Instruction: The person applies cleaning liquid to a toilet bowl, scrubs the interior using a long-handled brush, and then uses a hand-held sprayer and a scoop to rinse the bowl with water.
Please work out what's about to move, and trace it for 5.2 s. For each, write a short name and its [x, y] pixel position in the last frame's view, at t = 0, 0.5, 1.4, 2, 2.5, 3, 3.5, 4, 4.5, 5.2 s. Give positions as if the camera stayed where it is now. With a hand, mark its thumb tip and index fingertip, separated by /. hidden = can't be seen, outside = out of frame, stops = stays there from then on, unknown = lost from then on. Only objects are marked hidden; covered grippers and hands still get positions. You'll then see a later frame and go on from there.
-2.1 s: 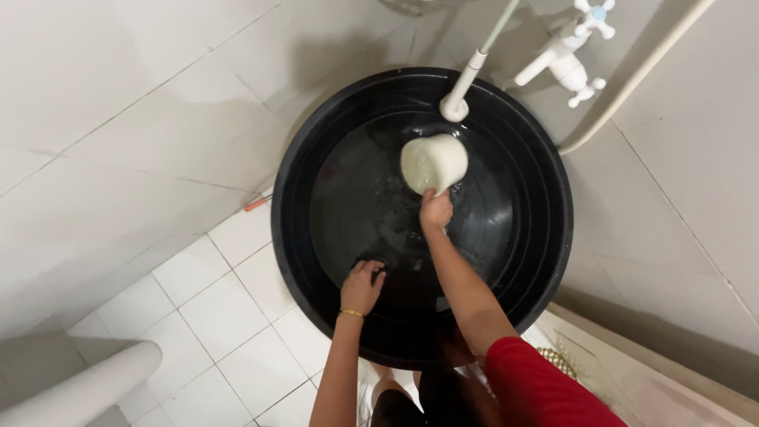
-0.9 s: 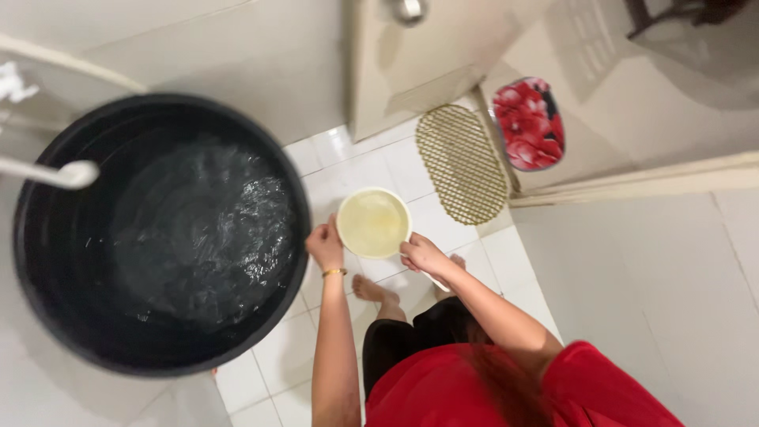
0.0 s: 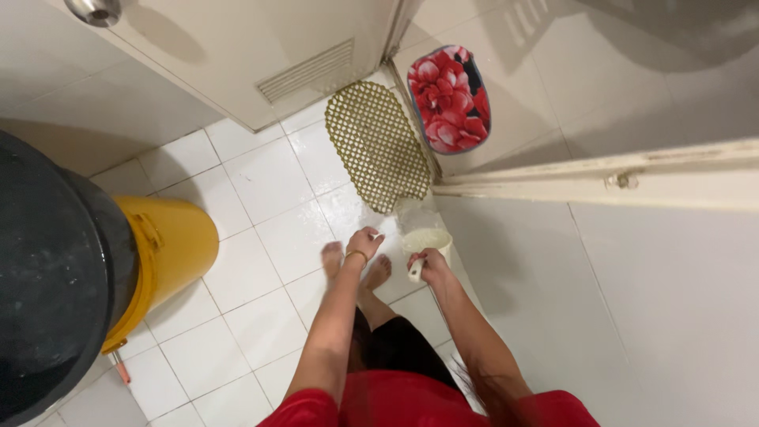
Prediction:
cream plastic water scoop: [427, 248] [434, 191] [220, 145] [72, 87] [73, 168] [114, 128] [354, 107] [387, 100] [386, 82] [210, 103]
left hand: [384, 235]/[374, 232] [353, 200]/[345, 197] [261, 189]/[254, 187] [229, 199]/[223, 193] [225, 196]/[220, 190] [267, 171]/[265, 170] [286, 159]/[284, 155] [310, 133]/[307, 130] [309, 139]/[306, 136] [276, 175]/[274, 174]
right hand: [418, 252]/[418, 251] [403, 184]/[405, 181] [253, 173]/[251, 172] [125, 119]/[130, 117] [106, 167]/[119, 173] [180, 140]/[169, 135] [367, 131]/[370, 125] [372, 113]/[383, 128] [369, 118]/[380, 104] [259, 137]/[254, 127]

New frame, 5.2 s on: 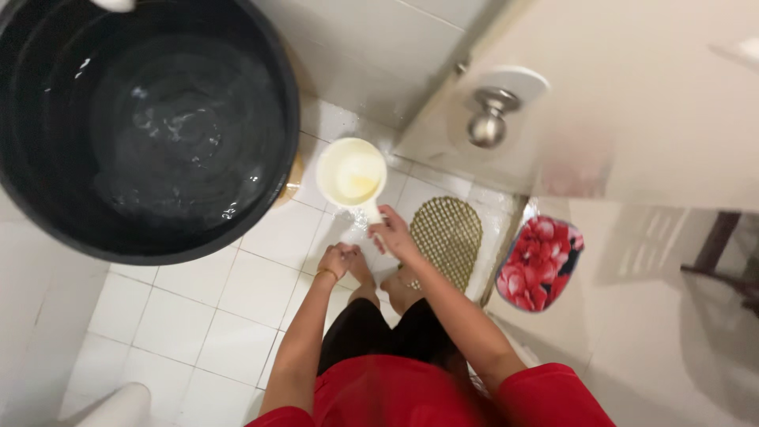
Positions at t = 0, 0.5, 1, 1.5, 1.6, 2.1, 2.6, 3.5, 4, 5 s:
cream plastic water scoop: [352, 173] [241, 141] [224, 204] [176, 261] [197, 270] [377, 320] [441, 424] [349, 420] [198, 155] [178, 250]
left hand: [354, 250]/[352, 245] [331, 271]/[329, 264] [338, 282]/[332, 278] [355, 314]/[349, 315] [366, 319]/[360, 319] [418, 345]/[413, 346] [492, 379]/[488, 379] [365, 379]/[363, 371] [285, 312]/[299, 294] [285, 282]/[289, 275]
right hand: [372, 227]/[372, 213] [278, 191]/[271, 169] [258, 204]/[255, 197] [245, 236]/[236, 240] [260, 241]/[248, 245] [394, 288]/[383, 290] [433, 419]/[439, 420] [378, 368]/[367, 377] [236, 174]/[240, 167] [241, 225]/[233, 230]

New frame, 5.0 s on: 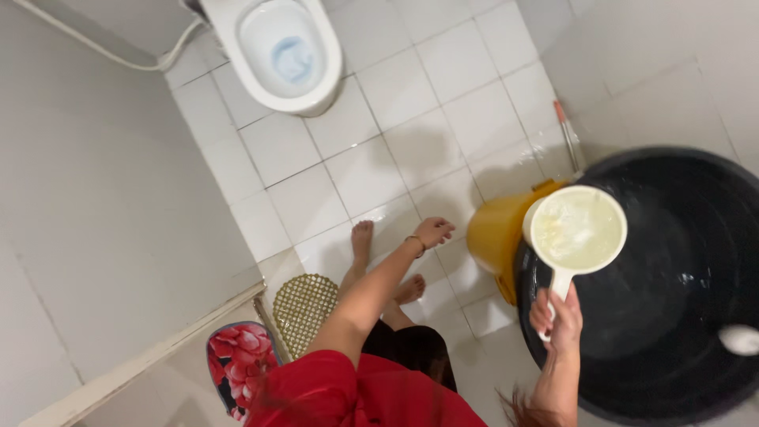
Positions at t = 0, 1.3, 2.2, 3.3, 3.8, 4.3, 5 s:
cream plastic water scoop: [575, 231] [282, 218] [604, 288] [564, 218] [387, 185] [353, 113] [588, 206]
left hand: [455, 225]/[455, 228] [264, 228]/[281, 230] [446, 199]/[454, 209] [456, 197]/[446, 213] [362, 166]/[361, 169] [334, 140]/[336, 143] [449, 164]/[450, 169]
right hand: [553, 293]/[551, 277] [301, 267]/[300, 249] [548, 289]/[549, 294] [550, 279]/[539, 267] [387, 202]/[387, 208] [364, 137]/[363, 142] [553, 244]/[520, 248]

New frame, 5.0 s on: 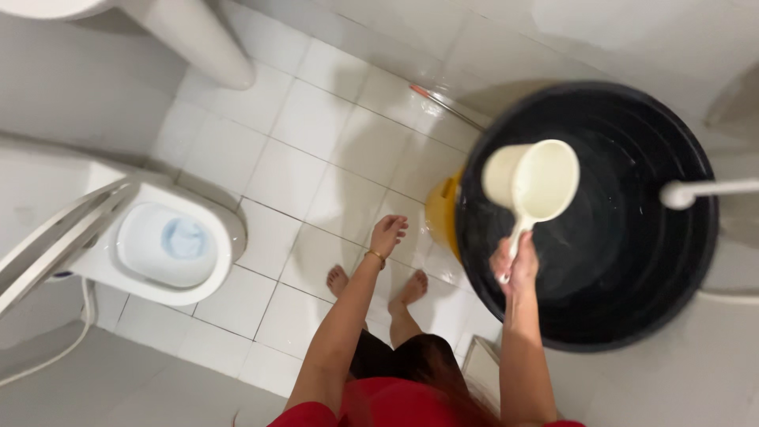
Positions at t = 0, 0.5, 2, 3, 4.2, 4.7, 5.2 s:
cream plastic water scoop: [533, 180] [592, 208] [393, 300] [428, 289] [570, 395] [550, 348] [543, 238]
left hand: [401, 217]/[405, 219] [427, 221]/[431, 222] [337, 292]/[341, 292] [345, 294]/[347, 294] [443, 338]/[447, 341] [438, 294]/[443, 297] [434, 293]/[444, 287]
right hand: [532, 231]/[510, 254] [551, 205]/[558, 212] [386, 333]/[388, 328] [420, 296]/[414, 297] [493, 378]/[479, 354] [495, 333]/[491, 323] [527, 259]/[535, 255]

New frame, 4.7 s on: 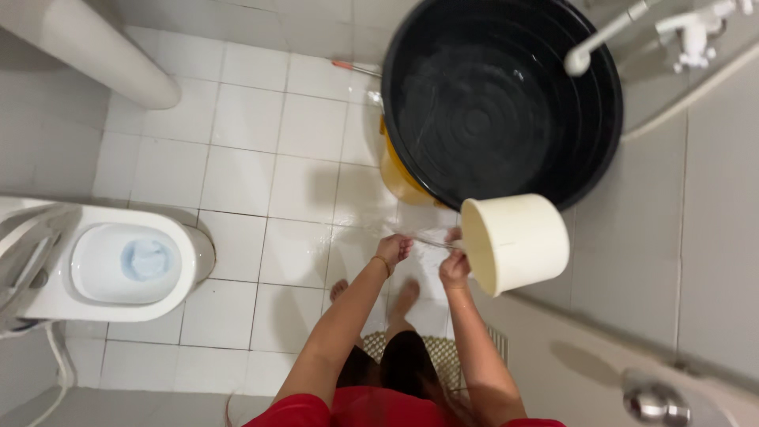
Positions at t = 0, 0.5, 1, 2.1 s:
cream plastic water scoop: [514, 243] [499, 158] [474, 139] [512, 171]
left hand: [408, 234]/[413, 237] [404, 234]/[413, 227] [415, 220]/[420, 221] [423, 219]/[428, 220]
right hand: [459, 242]/[454, 235] [487, 181]/[495, 177] [486, 183]/[472, 188] [496, 167]/[487, 166]

